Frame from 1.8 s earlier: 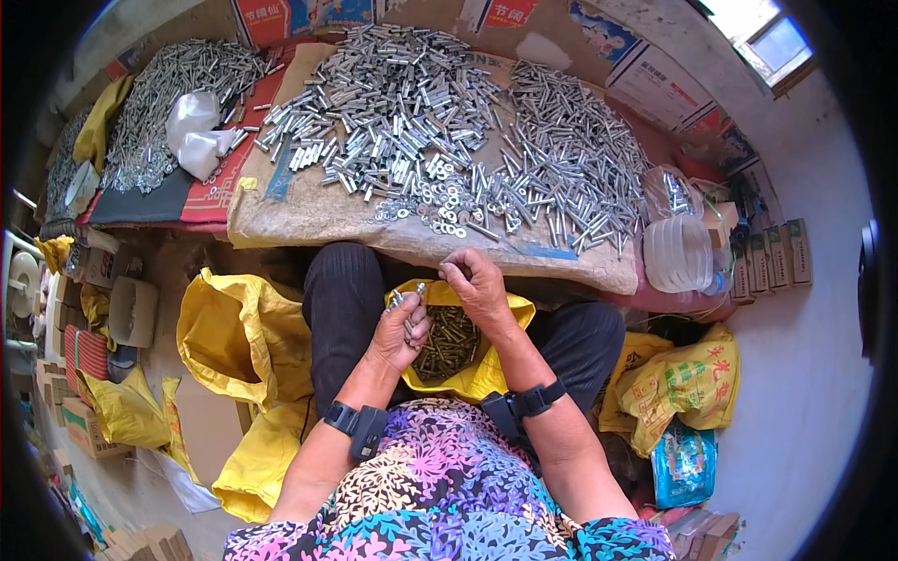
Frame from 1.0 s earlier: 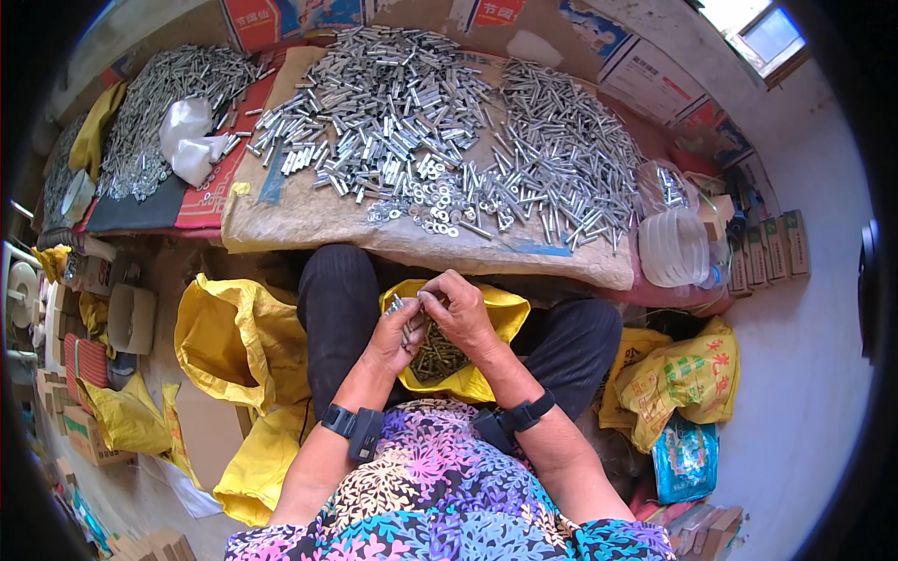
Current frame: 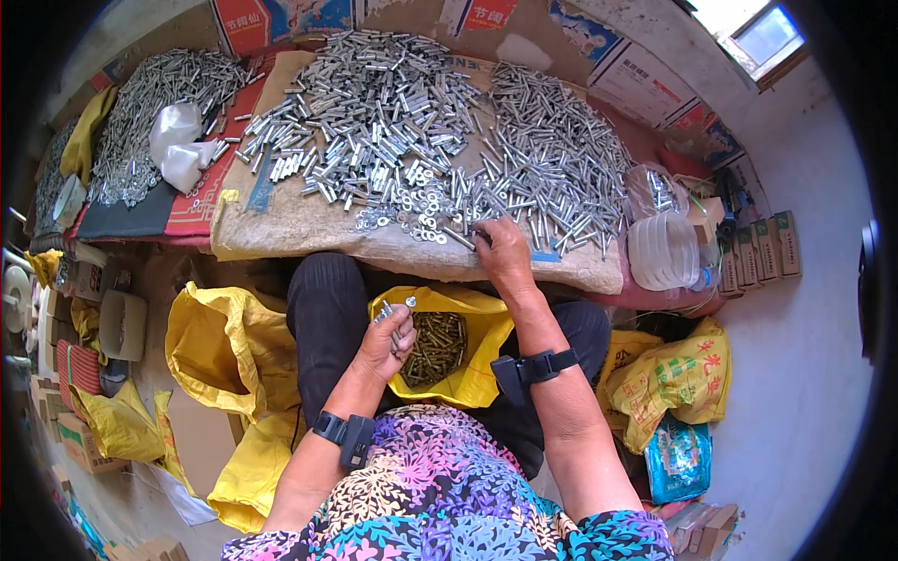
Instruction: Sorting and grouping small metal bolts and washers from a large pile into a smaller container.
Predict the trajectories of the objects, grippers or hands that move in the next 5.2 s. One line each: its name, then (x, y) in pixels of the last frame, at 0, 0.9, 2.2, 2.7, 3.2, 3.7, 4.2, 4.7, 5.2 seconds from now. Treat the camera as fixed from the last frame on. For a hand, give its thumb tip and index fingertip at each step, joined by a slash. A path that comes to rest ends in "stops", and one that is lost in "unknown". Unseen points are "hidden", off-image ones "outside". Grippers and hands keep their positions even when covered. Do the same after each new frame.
bunch of silver bolts: (391, 317) (390, 319) (397, 324) (401, 326) (406, 329) (409, 327) (426, 333) (409, 325) (413, 331)
small steel nut: hidden (479, 238) (419, 309) (423, 312) (431, 316) (434, 312) hidden hidden hidden
left hand: (402, 307)/(402, 317) (401, 306)/(400, 317) (412, 313)/(412, 316) (417, 313)/(416, 319) (425, 318)/(423, 322) (426, 315)/(424, 320) (446, 327)/(443, 332) (427, 320)/(427, 322) (427, 334)/(433, 329)
right hand: (477, 238)/(479, 228) (477, 243)/(481, 236) (427, 312)/(424, 302) (432, 311)/(425, 304) (434, 314)/(434, 306) (442, 315)/(434, 304) (453, 284)/(440, 285) (429, 303)/(423, 282) (429, 314)/(428, 316)

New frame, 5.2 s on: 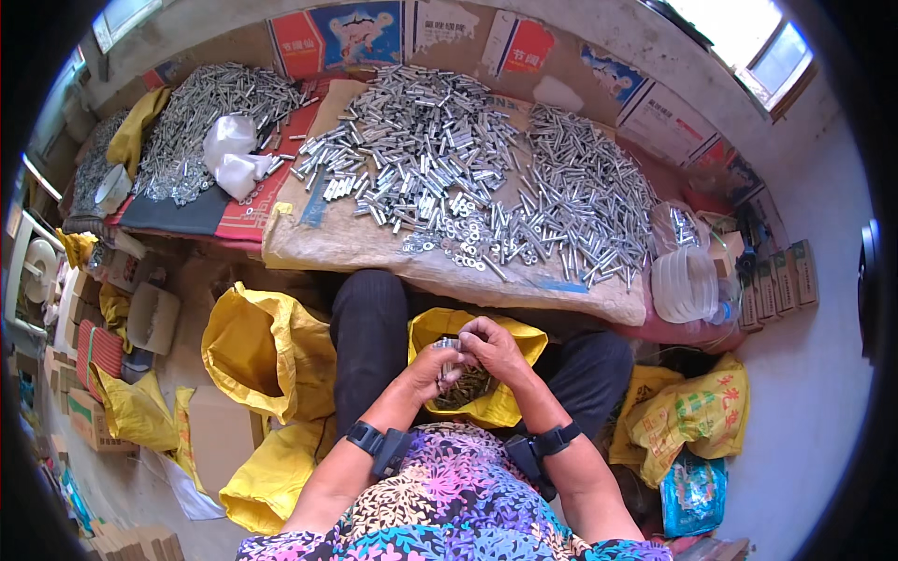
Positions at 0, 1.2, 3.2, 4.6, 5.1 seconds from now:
bunch of silver bolts: (448, 351) (430, 335) stops
left hand: (461, 354)/(466, 350) (440, 322)/(441, 329) stops
right hand: (464, 336)/(462, 338) (461, 310)/(460, 303) (474, 276)/(475, 272) (460, 319)/(463, 315) (511, 286)/(513, 276)

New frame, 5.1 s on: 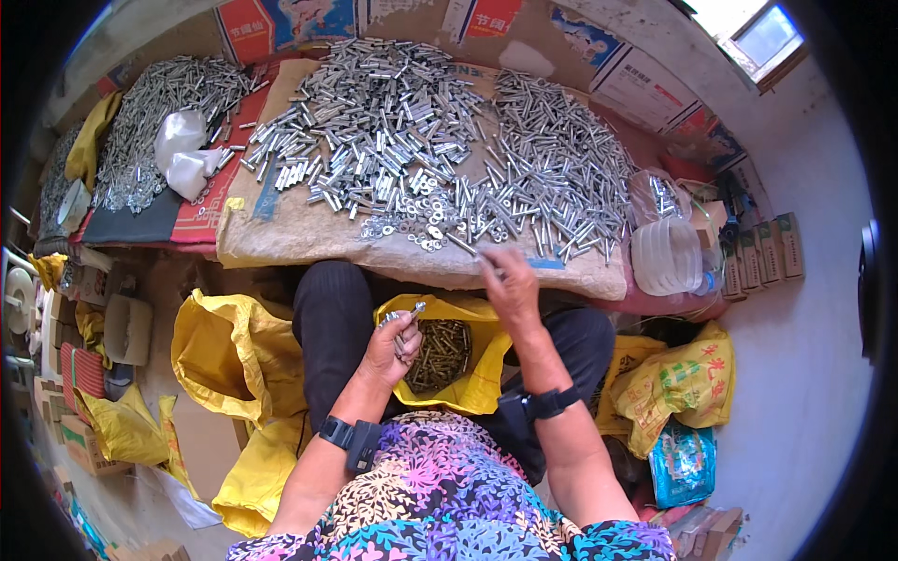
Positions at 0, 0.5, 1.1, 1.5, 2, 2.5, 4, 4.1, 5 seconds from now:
bunch of silver bolts: (398, 325) (400, 323) (399, 325) (402, 328) (402, 329) (406, 328) (417, 336) (415, 336) (412, 320)
small steel nut: hidden (496, 237) (450, 273) (428, 307) (430, 312) (438, 316) hidden hidden hidden
left hand: (406, 314)/(408, 321) (407, 313)/(409, 322) (408, 314)/(409, 320) (414, 317)/(412, 323) (414, 317)/(414, 322) (420, 318)/(416, 324) (437, 329)/(439, 329) (436, 329)/(438, 330) (425, 309)/(427, 313)
right hand: (481, 266)/(482, 256) (495, 241)/(502, 236) (458, 281)/(453, 272) (437, 309)/(432, 300) (439, 317)/(436, 305) (444, 318)/(440, 308) (463, 299)/(460, 287) (459, 304)/(455, 293) (444, 298)/(443, 294)

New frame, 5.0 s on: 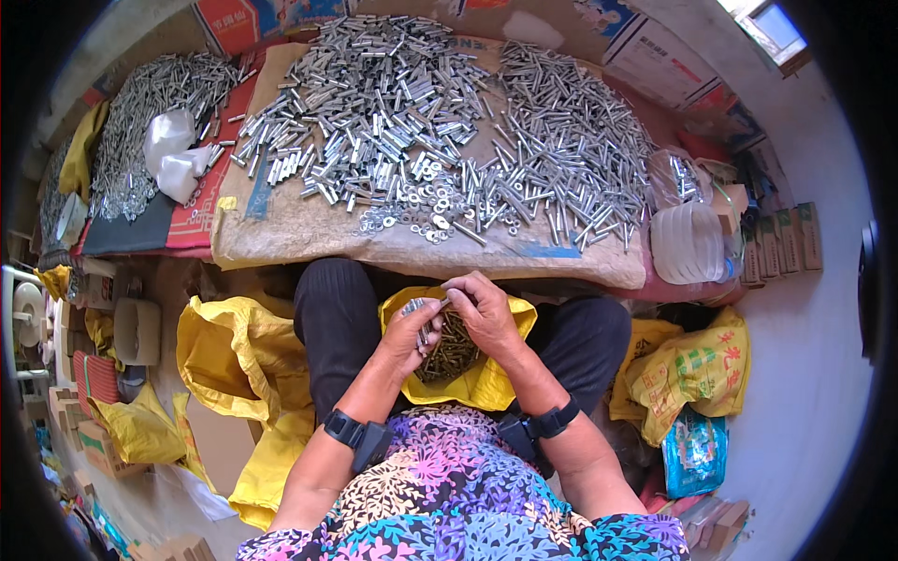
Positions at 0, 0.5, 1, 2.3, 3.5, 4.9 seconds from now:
left hand: (434, 302)/(436, 306) (418, 291)/(422, 294) (419, 298)/(421, 303) (414, 298)/(418, 304) (416, 301)/(418, 307) (413, 306)/(413, 311)
right hand: (453, 291)/(452, 287) (451, 241)/(455, 235) (464, 258)/(469, 256) (456, 242)/(464, 237) (466, 229)/(472, 219) (720, 234)/(717, 232)

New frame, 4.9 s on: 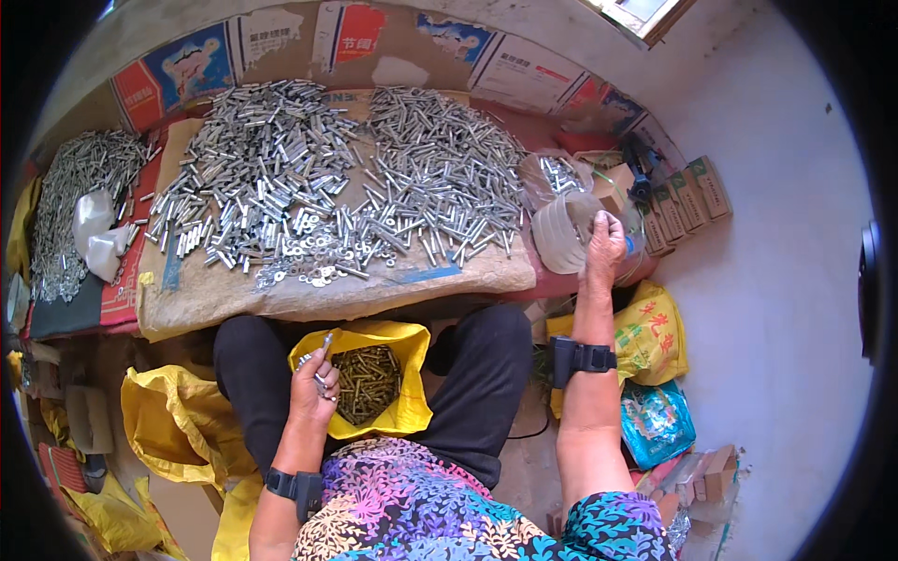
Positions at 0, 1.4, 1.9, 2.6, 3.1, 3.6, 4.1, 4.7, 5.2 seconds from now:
small steel nut: hidden hidden (395, 266) (337, 342) (338, 346) (337, 350) (345, 352) hidden hidden
left hand: (319, 350)/(321, 355) (322, 350)/(323, 358) (324, 352)/(325, 357) (329, 354)/(329, 359) (328, 354)/(328, 359) (328, 354)/(332, 357) (335, 356)/(339, 359) (341, 352)/(342, 359) (342, 357)/(345, 357)
right hand: (600, 212)/(597, 213) (395, 268)/(399, 259) (396, 269)/(399, 262) (345, 343)/(335, 334) (347, 347)/(338, 335) (346, 346)/(336, 339) (348, 348)/(354, 341) (348, 330)/(326, 314) (367, 307)/(341, 297)

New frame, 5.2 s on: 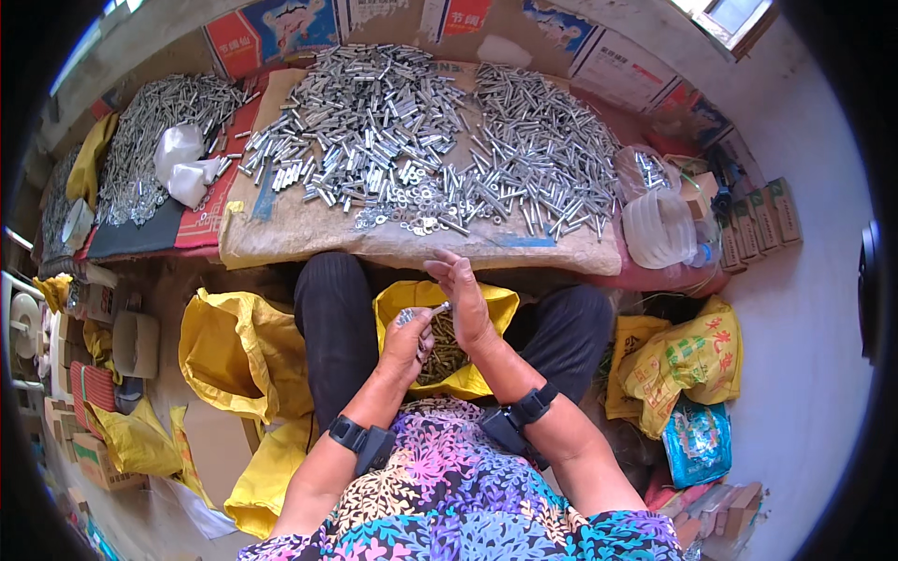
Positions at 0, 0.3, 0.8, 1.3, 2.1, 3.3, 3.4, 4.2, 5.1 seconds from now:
bunch of silver bolts: (413, 321) (412, 325) (414, 330) (407, 318) (396, 310) (389, 308) (389, 308) (393, 314) (399, 314)
flat steel washer: hidden hidden hidden hidden (426, 264) (401, 287) (401, 287) hidden hidden
left hand: (426, 311)/(428, 311) (429, 316)/(432, 312) (425, 324)/(430, 320) (412, 306)/(421, 309) (403, 297)/(406, 300) (393, 293)/(400, 296) (393, 293)/(400, 296) (404, 298)/(408, 300) (409, 302)/(411, 302)
right hand: (464, 262)/(436, 251) (435, 286)/(429, 278) (430, 311)/(428, 310) (433, 280)/(431, 275) (434, 264)/(434, 259) (419, 234)/(423, 231) (422, 237)/(425, 234) (417, 288)/(418, 282) (489, 225)/(498, 221)

